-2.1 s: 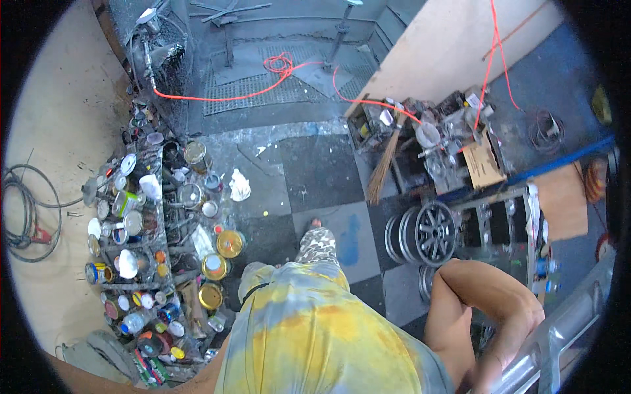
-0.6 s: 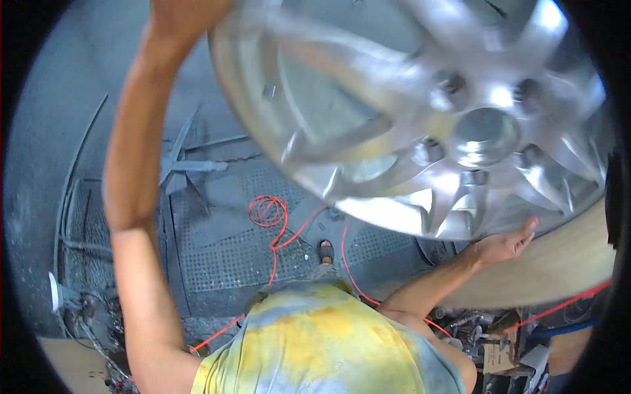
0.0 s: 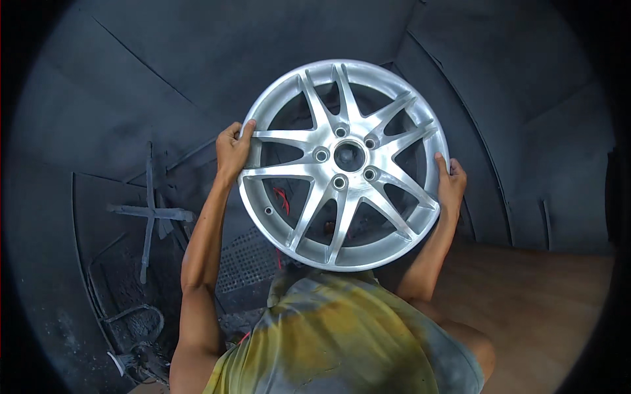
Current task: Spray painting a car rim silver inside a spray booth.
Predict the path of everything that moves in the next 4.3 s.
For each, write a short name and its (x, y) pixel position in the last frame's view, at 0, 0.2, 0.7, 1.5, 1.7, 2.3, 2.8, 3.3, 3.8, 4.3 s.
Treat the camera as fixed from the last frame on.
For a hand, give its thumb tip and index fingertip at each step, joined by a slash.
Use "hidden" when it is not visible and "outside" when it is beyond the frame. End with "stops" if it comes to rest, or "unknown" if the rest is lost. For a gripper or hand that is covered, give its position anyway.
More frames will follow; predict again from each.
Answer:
metal paint spray gun: (141, 362) (141, 362) (141, 362) (141, 362) (128, 365) (132, 318) (319, 184) (414, 194) (367, 197) (397, 165)
white paper cone paint strainer: (116, 362) (116, 362) (116, 362) (116, 362) (105, 362) (90, 298) (371, 75) (464, 138) (407, 133) (430, 99)
left hand: (253, 121)/(248, 139) (263, 126)/(258, 143) (222, 185)/(231, 193) (148, 360)/(144, 364) (145, 359)/(140, 360) (155, 315)/(148, 308) (303, 262)/(297, 232) (332, 218)/(343, 205) (324, 167)/(329, 151) (325, 162)/(328, 148)
right hand: (439, 154)/(444, 169) (433, 153)/(448, 161) (453, 180)/(455, 170) (295, 294)/(301, 295) (280, 303)/(287, 300) (155, 327)/(148, 308) (288, 229)/(309, 195) (401, 210)/(403, 192) (360, 211)/(371, 189) (382, 168)/(396, 151)

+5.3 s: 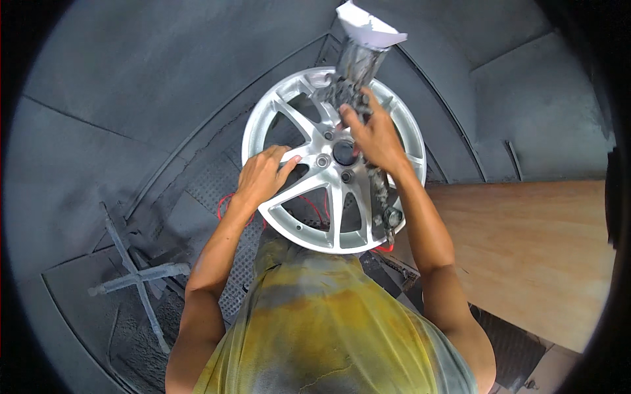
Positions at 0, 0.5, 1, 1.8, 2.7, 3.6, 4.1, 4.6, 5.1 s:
metal paint spray gun: (352, 100) (448, 183) (396, 256) (350, 233) (305, 317) outside (366, 393) (335, 370) (320, 362)
white paper cone paint strainer: (369, 28) (479, 138) (414, 183) (335, 134) (268, 188) (288, 374) stops
left hand: (297, 159)/(287, 152) (328, 182)/(327, 160) (337, 224)/(340, 205) (355, 235)/(368, 224) (342, 334)/(309, 322) outside (358, 393)/(359, 389) (328, 371)/(330, 367) (315, 363)/(317, 358)
right hand: (345, 110)/(353, 92) (441, 191)/(443, 180) (393, 273)/(397, 250) (347, 256)/(346, 229) (320, 324)/(298, 313) outside (309, 333)/(304, 330) (292, 353)/(288, 356) (288, 361)/(286, 360)

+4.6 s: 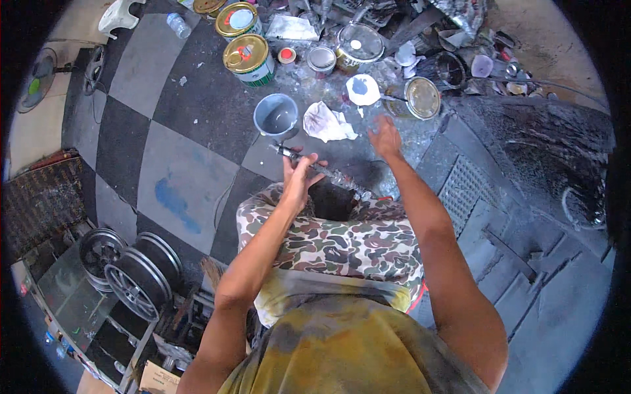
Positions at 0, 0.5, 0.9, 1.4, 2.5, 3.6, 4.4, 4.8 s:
metal paint spray gun: (292, 153) (311, 127) (322, 114) (330, 113) (313, 111) (312, 113) (314, 110) (316, 109)
white paper cone paint strainer: (362, 89) (364, 84) (367, 81) (339, 94) (312, 75) stops
paint stirring stick: (393, 98) (393, 98) (393, 98) hidden (364, 85) (364, 80) (370, 77) (369, 79)
left hand: (312, 155)/(302, 148) (330, 134)/(318, 131) (337, 121)/(322, 118) (341, 118)/(322, 112) (327, 116)/(313, 110) stops
right hand: (370, 131)/(376, 120) (367, 98)/(370, 98) (372, 93)/(373, 90) (357, 102)/(361, 90) (369, 79)/(372, 75) (362, 76)/(363, 74) (368, 73)/(368, 71) (369, 75)/(370, 74)

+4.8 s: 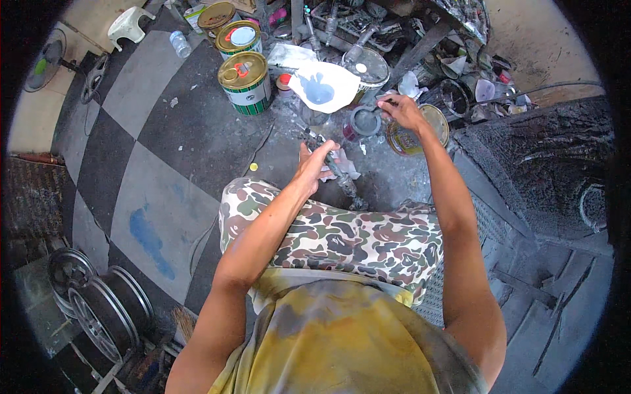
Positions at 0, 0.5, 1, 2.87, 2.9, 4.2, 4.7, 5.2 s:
metal paint spray gun: (318, 140) (317, 138) (316, 142) (340, 151) (341, 151) (342, 146) (336, 144) (325, 144)
white paper cone paint strainer: (323, 87) (323, 85) (321, 87) (364, 106) (365, 106) (369, 106) (357, 104) (337, 99)
plastic cup of silver paint: (364, 122) (364, 122) (364, 122) (401, 84) (400, 84) (384, 90) (398, 79) (372, 107)
paint stirring stick: (381, 105) (381, 109) (376, 105) (432, 40) (431, 37) (389, 31) (431, 45) (398, 89)
left hand: (333, 141)/(311, 143) (335, 144)/(319, 141) (332, 143)/(315, 143) (355, 159)/(337, 151) (355, 159)/(337, 151) (356, 162)/(340, 153) (351, 160)/(342, 154) (343, 152)/(325, 148)
right hand: (380, 102)/(380, 102) (381, 104)/(381, 101) (379, 101)/(380, 100) (406, 109)/(405, 51) (405, 110)/(404, 51) (401, 112)/(381, 55) (399, 107)/(401, 51) (365, 119)/(377, 89)

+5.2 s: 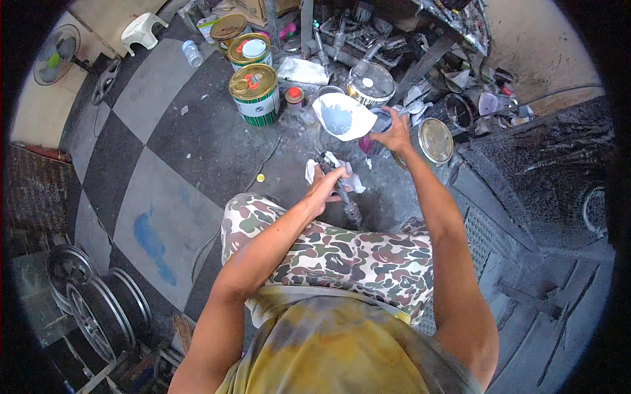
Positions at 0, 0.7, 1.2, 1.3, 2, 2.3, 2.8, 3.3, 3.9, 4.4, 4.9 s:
metal paint spray gun: (329, 163) (328, 165) (336, 164) (335, 163) (331, 159) (325, 130) (461, 88) hidden hidden hidden hidden
white paper cone paint strainer: (342, 116) (343, 118) (357, 117) (365, 115) (389, 128) (369, 123) (369, 123) (369, 123) (369, 123) hidden hidden
plastic cup of silver paint: (378, 124) (369, 145) (369, 145) (369, 145) (369, 145) (369, 145) hidden hidden hidden hidden hidden
paint stirring stick: (404, 106) (408, 132) (408, 132) (408, 132) (408, 132) (408, 132) hidden hidden hidden hidden hidden
left hand: (347, 172)/(329, 166) (346, 174)/(327, 165) (350, 176)/(337, 167) (350, 176)/(337, 167) (346, 169)/(331, 164) (347, 141)/(335, 135) (485, 118)/(450, 99) unknown
right hand: (370, 137)/(383, 107) (388, 161)/(400, 135) (381, 147)/(380, 137) (383, 147)/(382, 137) (395, 148)/(395, 144) (378, 147)/(383, 134) (469, 117)/(479, 90) unknown

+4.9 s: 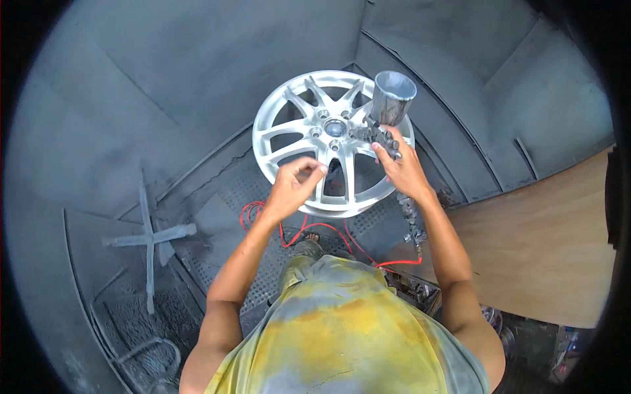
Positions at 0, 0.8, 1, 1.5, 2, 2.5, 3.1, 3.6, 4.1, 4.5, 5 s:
silver alloy car rim: (333, 140) (334, 136) (333, 134) (332, 125) (327, 113) (327, 113) (340, 131) (343, 139) stops
metal paint spray gun: (383, 133) (406, 141) (401, 136) (413, 130) (424, 130) (430, 128) (442, 138) (378, 62) (453, 81) (492, 153) (474, 213)
left hand: (325, 172)/(325, 172) (288, 135)/(281, 126) (287, 135)/(278, 128) (320, 178)/(306, 177) (351, 258)/(345, 256) (301, 254)/(290, 256) (272, 169)/(277, 170) (317, 228)/(313, 226) (272, 282)/(272, 282) (280, 269)/(282, 274) (276, 278)/(278, 282)
right hand: (375, 145)/(379, 129) (395, 150)/(401, 143) (390, 146)/(397, 139) (399, 141)/(407, 132) (413, 140)/(418, 133) (424, 139)/(426, 134) (435, 146)/(436, 138) (366, 68)/(376, 74) (438, 74)/(445, 86) (480, 148)/(486, 149) (465, 219)/(466, 216)

